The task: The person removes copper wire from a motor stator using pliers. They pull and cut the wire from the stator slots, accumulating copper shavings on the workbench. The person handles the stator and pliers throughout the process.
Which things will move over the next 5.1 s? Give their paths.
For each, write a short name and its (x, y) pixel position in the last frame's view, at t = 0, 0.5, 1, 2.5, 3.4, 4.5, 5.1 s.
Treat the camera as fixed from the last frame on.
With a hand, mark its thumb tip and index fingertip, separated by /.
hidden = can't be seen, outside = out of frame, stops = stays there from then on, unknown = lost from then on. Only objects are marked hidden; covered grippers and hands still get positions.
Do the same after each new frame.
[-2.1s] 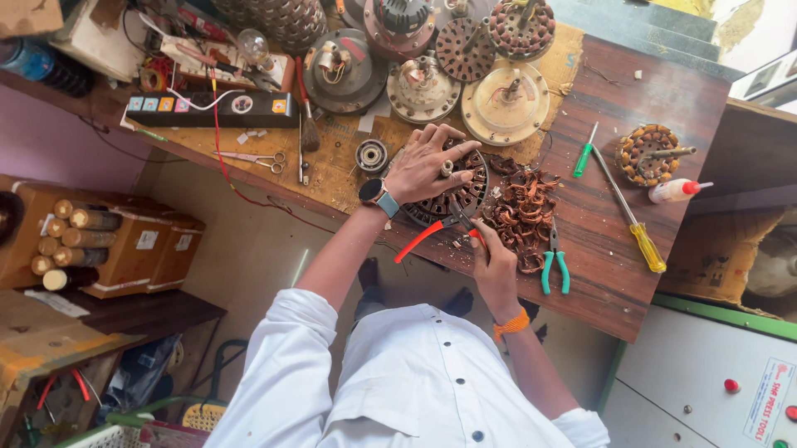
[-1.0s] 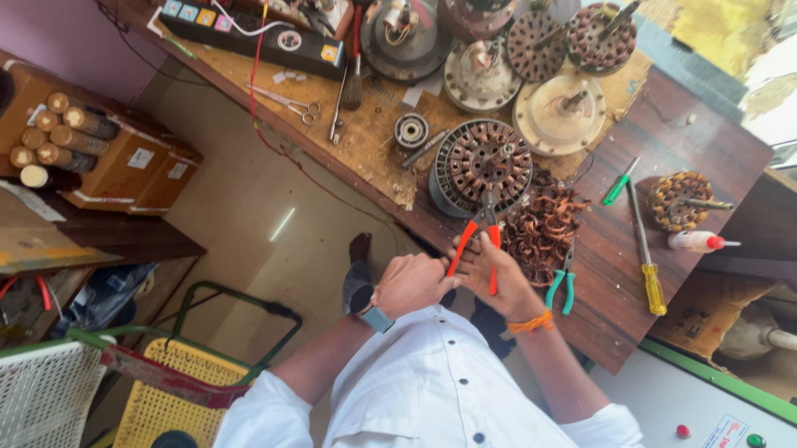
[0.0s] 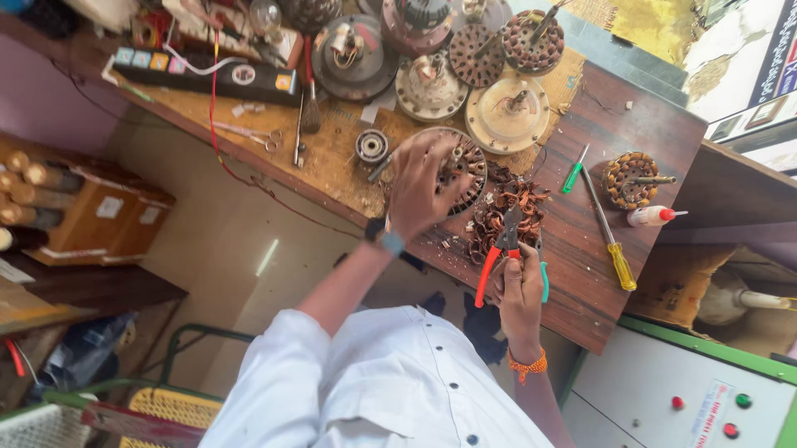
red-handled cutting pliers: (506, 246) (480, 224) (456, 221) (454, 237) (498, 249) (452, 219) (440, 221)
left hand: (471, 179)/(457, 146) (451, 225)/(454, 253) (452, 119)/(446, 116) (434, 284)/(429, 285) (474, 172)/(463, 140) (459, 131)/(465, 128) (457, 144)/(469, 139)
right hand: (512, 259)/(504, 245) (501, 241)/(499, 219) (480, 237)/(476, 224) (459, 244)/(433, 250) (509, 262)/(506, 252) (474, 236)/(471, 221) (465, 234)/(469, 219)

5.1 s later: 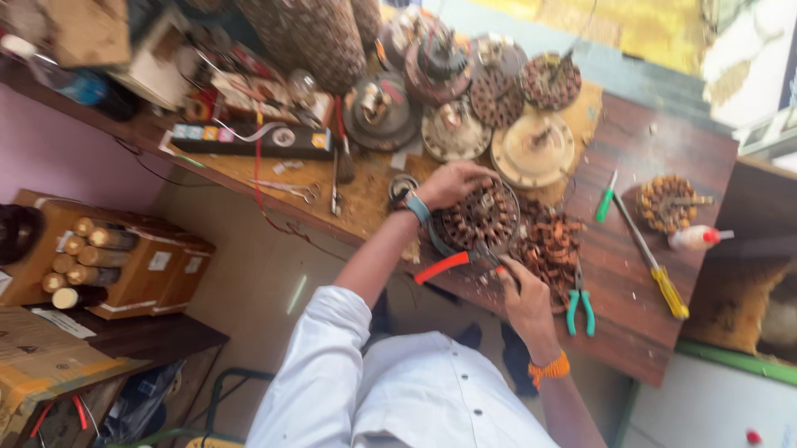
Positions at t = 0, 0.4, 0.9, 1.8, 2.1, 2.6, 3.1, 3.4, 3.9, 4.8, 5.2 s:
red-handled cutting pliers: (477, 259) (481, 255) (482, 271) (487, 276) (506, 272) (558, 274) (492, 272) (486, 261) (473, 275) (490, 255) (498, 262)
left hand: (487, 183)/(497, 177) (454, 167)/(454, 159) (460, 315)/(460, 309) (427, 257)/(426, 248) (461, 234)/(456, 205) (537, 289)/(544, 307) (464, 247)/(457, 222) (505, 204)/(493, 178) (504, 226)/(506, 215) (444, 241)/(440, 235) (484, 314)/(477, 322)
right hand: (504, 271)/(506, 255) (520, 264)/(503, 247) (498, 288)/(505, 256) (476, 294)/(473, 299) (503, 285)/(513, 282) (570, 282)/(567, 263) (519, 290)/(516, 273) (514, 275)/(510, 260) (494, 288)/(501, 263) (522, 272)/(508, 255) (514, 269)/(502, 259)

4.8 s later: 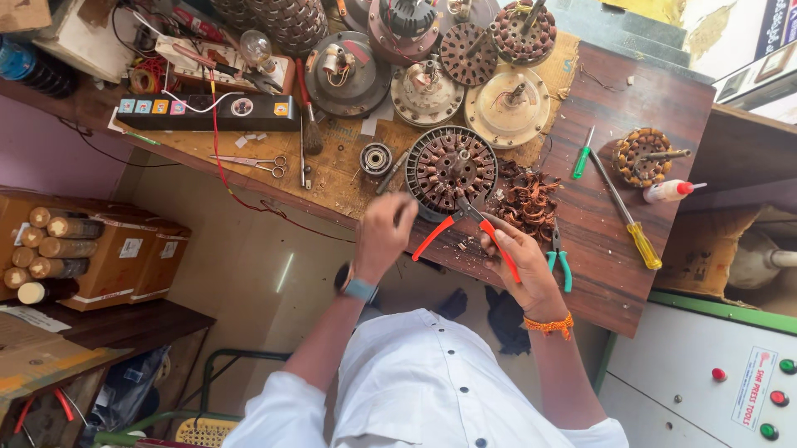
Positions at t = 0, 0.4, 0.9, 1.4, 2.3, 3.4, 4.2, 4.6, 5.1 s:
red-handled cutting pliers: (464, 219) (473, 226) (469, 225) (474, 217) (530, 188) (475, 218) (470, 229) (474, 230) (476, 222)
copper-wound stator in round slotted housing: (452, 169) (454, 168) (453, 166) (455, 164) (453, 165) (459, 166) (462, 178) stops
left hand: (417, 207)/(413, 202) (461, 279)/(455, 287) (416, 208)/(411, 201) (477, 164)/(472, 136) (508, 196)/(529, 217) (448, 121)/(438, 117) (461, 152)/(459, 139) (471, 148)/(470, 139) (415, 183)/(413, 175)
right hand: (496, 234)/(483, 218) (489, 232)/(477, 223) (469, 236)/(453, 246) (466, 233)/(468, 238) (543, 202)/(545, 182) (507, 231)/(502, 219) (494, 246)/(492, 232) (496, 243)/(495, 222) (515, 230)/(496, 221)

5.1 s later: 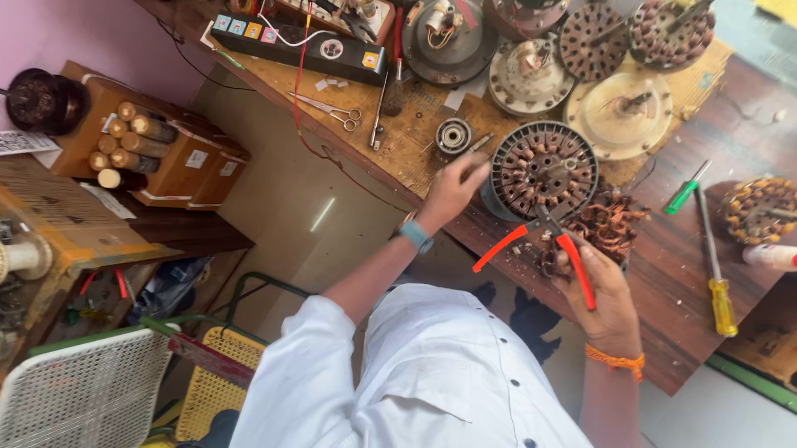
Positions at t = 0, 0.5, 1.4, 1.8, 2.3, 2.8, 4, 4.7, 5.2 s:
red-handled cutting pliers: (542, 229) (548, 236) (556, 236) (619, 263) (586, 239) (550, 216) (532, 231) (541, 224) (591, 245)
left hand: (488, 170)/(487, 161) (513, 294)/(517, 295) (471, 236)/(472, 227) (532, 270)/(544, 259) (544, 235)/(544, 251) (545, 118)/(547, 110) (486, 258)/(481, 260) (456, 227)/(451, 227) (545, 254)/(558, 250)
right hand: (584, 250)/(563, 233) (573, 245)/(551, 234) (540, 246)/(537, 246) (606, 266)/(588, 264) (609, 265)/(618, 244) (576, 241)/(579, 226) (545, 252)/(547, 228) (524, 237)/(516, 247) (579, 251)/(572, 249)

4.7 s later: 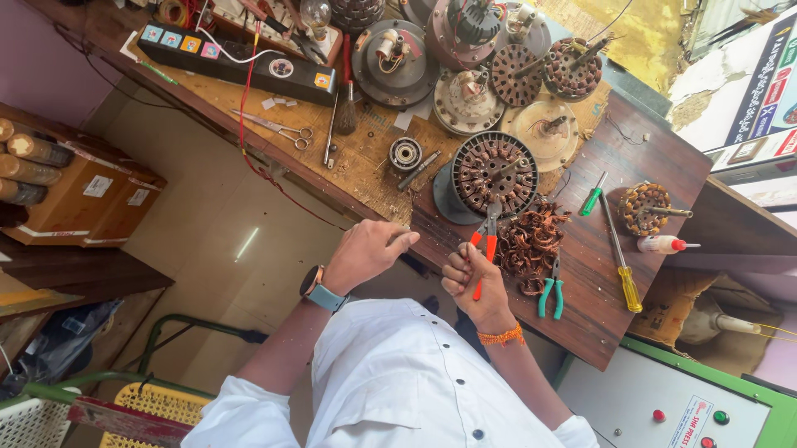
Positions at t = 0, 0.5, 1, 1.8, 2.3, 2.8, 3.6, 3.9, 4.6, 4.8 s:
red-handled cutting pliers: (487, 231) (529, 246) (501, 230) (472, 224) (482, 224) (489, 228) (518, 248) (549, 249) (475, 245) (471, 244)
copper-wound stator in round slotted housing: (494, 174) (493, 172) (493, 172) (480, 179) (482, 174) (489, 172) (490, 173) (490, 192) stops
left hand: (417, 237)/(410, 238) (495, 257)/(503, 253) (466, 210)/(462, 232) (486, 143)/(489, 144) (432, 175)/(427, 172) (469, 283)/(459, 283) (470, 161)/(461, 133) (466, 180)/(462, 158) (440, 202)/(436, 214) (444, 140)/(443, 143)
right hand: (473, 244)/(467, 254) (522, 252)/(514, 252) (522, 252)/(527, 231) (488, 243)/(488, 224) (504, 244)/(494, 222) (501, 239)/(467, 240) (512, 261)/(490, 264) (552, 265)/(547, 250) (497, 271)/(496, 255) (492, 268)/(489, 254)

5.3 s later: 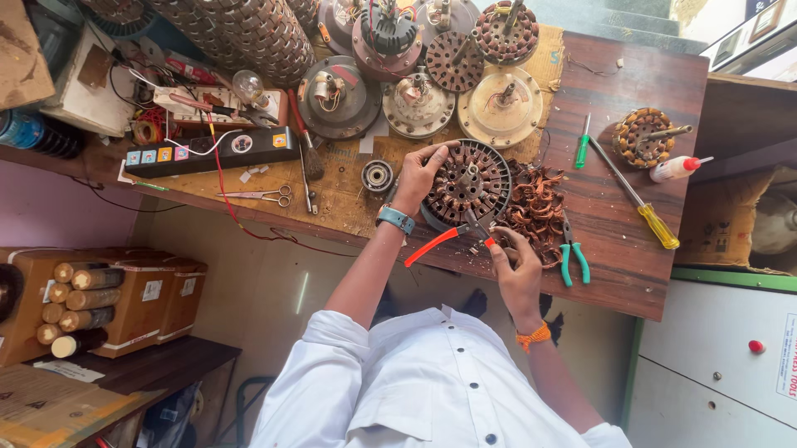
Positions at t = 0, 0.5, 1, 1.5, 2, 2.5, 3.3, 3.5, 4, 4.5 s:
red-handled cutting pliers: (471, 230) (465, 230) (476, 232) (477, 234) (523, 221) (518, 216) (472, 217) (471, 213) (462, 219) (460, 222)
copper-wound stator in round slotted housing: (467, 183) (462, 182) (464, 177) (463, 179) (468, 171) (462, 170) (462, 170) (460, 167) (459, 174) (457, 176)
left hand: (446, 150)/(456, 145) (404, 168)/(410, 161) (469, 283)/(455, 290) (425, 249)/(423, 242) (438, 166)/(425, 149) (505, 242)/(509, 260) (404, 135)/(404, 140) (441, 118)/(442, 112) (444, 134)/(450, 130) (412, 144)/(417, 134)
right hand: (492, 247)/(493, 231) (500, 239)/(485, 229) (500, 235)/(478, 237) (479, 245)/(465, 255) (517, 231)/(501, 239) (529, 222)/(531, 205) (499, 228)/(493, 216) (499, 222)/(493, 214) (481, 229)/(484, 211) (492, 227)/(478, 221)

